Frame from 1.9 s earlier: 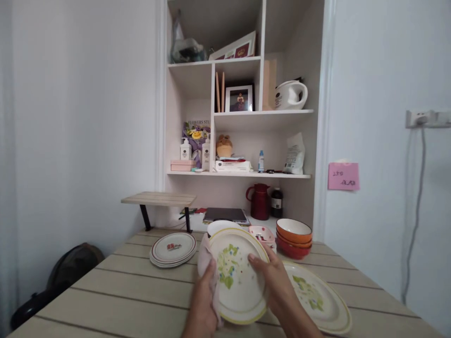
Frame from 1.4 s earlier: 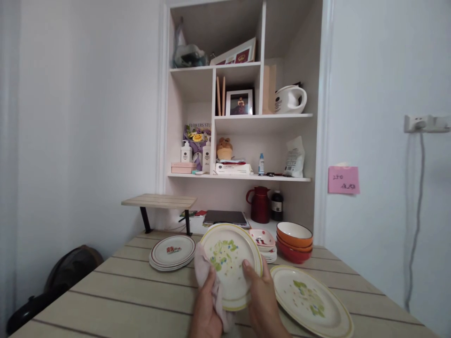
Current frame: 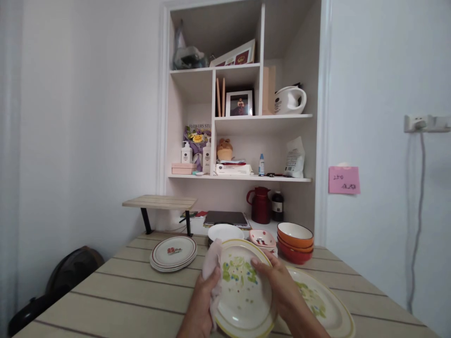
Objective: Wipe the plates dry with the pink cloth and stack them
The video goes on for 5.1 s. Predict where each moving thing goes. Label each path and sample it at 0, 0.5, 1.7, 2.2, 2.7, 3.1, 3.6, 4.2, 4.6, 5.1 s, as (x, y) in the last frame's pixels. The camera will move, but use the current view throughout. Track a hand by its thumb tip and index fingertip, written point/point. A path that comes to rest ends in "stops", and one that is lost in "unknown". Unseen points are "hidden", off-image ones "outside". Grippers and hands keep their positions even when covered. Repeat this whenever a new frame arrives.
yellow-rimmed round plate with green floral pattern: (242, 287) (241, 282) (226, 267) (245, 286) (243, 287) (240, 281) (235, 268) (229, 266) (243, 281) (241, 284)
pink cloth: (212, 267) (209, 267) (200, 268) (216, 267) (212, 267) (209, 268) (209, 274) (202, 268) (212, 265) (210, 265)
left hand: (223, 268)/(223, 260) (222, 266)/(218, 255) (215, 264)/(211, 256) (225, 274)/(220, 257) (223, 270)/(223, 259) (222, 267)/(224, 262) (222, 267)/(229, 265) (217, 264)/(213, 256) (224, 270)/(221, 256) (221, 266)/(221, 257)
right hand: (252, 260)/(250, 248) (254, 256)/(255, 246) (244, 264)/(246, 248) (256, 260)/(253, 241) (250, 264)/(246, 253) (251, 258)/(252, 247) (249, 259)/(257, 249) (245, 260)/(248, 245) (256, 259)/(253, 242) (252, 263)/(246, 251)

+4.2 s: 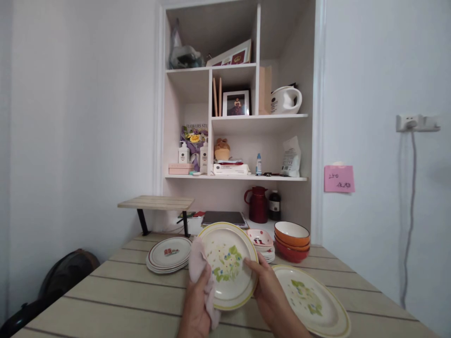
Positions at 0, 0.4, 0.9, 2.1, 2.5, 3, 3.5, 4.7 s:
yellow-rimmed round plate with green floral pattern: (227, 266) (241, 281) (239, 284) (227, 265) (240, 280) (238, 283) (236, 284) (229, 267)
pink cloth: (200, 269) (210, 266) (208, 265) (202, 270) (208, 264) (208, 264) (207, 265) (201, 267)
left hand: (215, 265)/(211, 256) (222, 270)/(219, 256) (219, 266)/(219, 257) (217, 265)/(219, 259) (220, 269)/(220, 257) (219, 267)/(223, 263) (218, 265)/(223, 260) (215, 263)/(217, 257)
right hand: (243, 260)/(246, 245) (254, 258)/(251, 241) (249, 263)/(244, 251) (243, 258)/(246, 246) (253, 258)/(254, 239) (249, 261)/(246, 248) (247, 260)/(248, 246) (244, 261)/(248, 243)

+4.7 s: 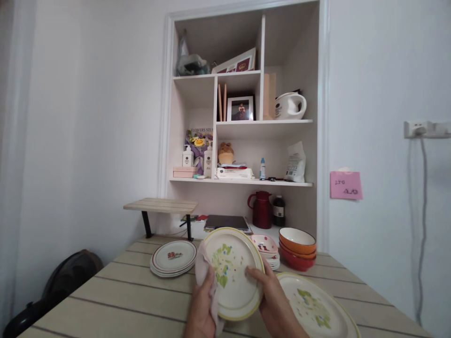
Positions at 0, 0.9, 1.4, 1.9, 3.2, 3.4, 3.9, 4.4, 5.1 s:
yellow-rimmed round plate with green floral pattern: (232, 273) (249, 296) (245, 296) (241, 284) (245, 287) (245, 288) (244, 283) (238, 275) (244, 282)
pink cloth: (204, 272) (218, 271) (215, 271) (214, 280) (213, 271) (212, 270) stops
left hand: (218, 268)/(220, 262) (228, 276)/(231, 270) (226, 273)/(230, 274) (226, 276)/(231, 274) (225, 272)/(226, 264) (225, 271)/(224, 262) (222, 267)/(231, 263) (222, 268)/(235, 265) (224, 272)/(221, 259)
right hand: (248, 267)/(252, 249) (255, 277)/(248, 261) (253, 276)/(249, 259) (253, 265)/(257, 251) (256, 264)/(256, 246) (254, 269)/(247, 254) (255, 263)/(256, 247) (255, 264)/(265, 254) (260, 261)/(262, 241)

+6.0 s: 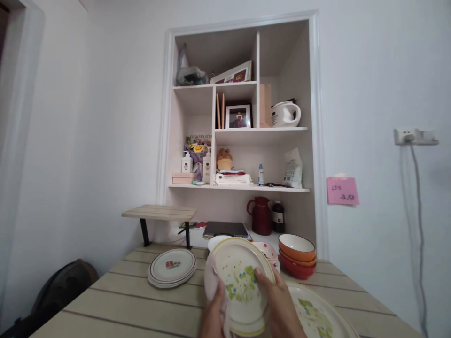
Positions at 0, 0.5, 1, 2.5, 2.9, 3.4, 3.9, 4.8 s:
yellow-rimmed round plate with green floral pattern: (241, 285) (232, 279) (245, 293) (240, 284) (242, 287) (244, 290) (246, 291) (239, 288)
left hand: (224, 280)/(232, 274) (221, 279)/(225, 273) (224, 281)/(225, 273) (205, 275)/(229, 270) (220, 281)/(232, 272) (223, 283)/(228, 275) (207, 276)/(234, 275) (220, 280)/(219, 272)
right hand: (256, 267)/(259, 256) (246, 273)/(242, 264) (256, 277)/(249, 261) (253, 272)/(249, 268) (253, 274)/(248, 264) (253, 276)/(249, 268) (255, 276)/(251, 268) (251, 275)/(259, 261)

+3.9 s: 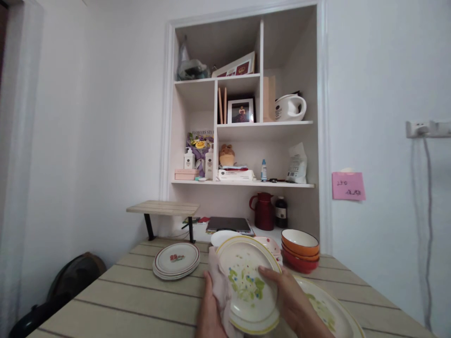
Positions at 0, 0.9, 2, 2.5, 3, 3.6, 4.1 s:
yellow-rimmed round plate with green floral pattern: (249, 284) (241, 280) (248, 291) (243, 283) (234, 272) (247, 284) (245, 284)
pink cloth: (218, 284) (215, 275) (219, 271) (217, 274) (208, 270) (217, 268) (215, 270)
left hand: (210, 269)/(237, 268) (223, 273)/(222, 266) (226, 274)/(223, 261) (225, 274)/(233, 273) (218, 271)/(221, 267) (225, 273)/(221, 262) (223, 269)/(228, 264)
right hand: (258, 269)/(254, 262) (254, 268)/(262, 255) (258, 270)/(255, 254) (257, 265)/(263, 252) (251, 264)/(259, 254) (257, 269)/(251, 256) (257, 265)/(261, 251)

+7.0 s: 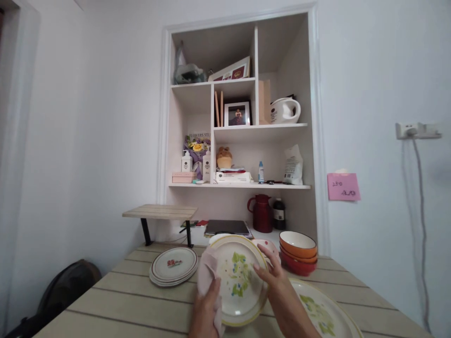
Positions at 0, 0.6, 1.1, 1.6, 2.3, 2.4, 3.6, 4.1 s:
yellow-rimmed round plate with green floral pattern: (237, 280) (251, 294) (245, 294) (239, 288) (230, 277) (232, 277) (246, 292) (238, 287)
left hand: (223, 278)/(217, 266) (228, 286)/(225, 269) (222, 279)/(220, 268) unknown
right hand: (258, 262)/(260, 245) (262, 275)/(250, 259) (253, 274)/(245, 264) (252, 267)/(251, 255) (245, 271)/(241, 260) (246, 271)/(240, 260) (257, 269)/(248, 261) (253, 267)/(251, 257)

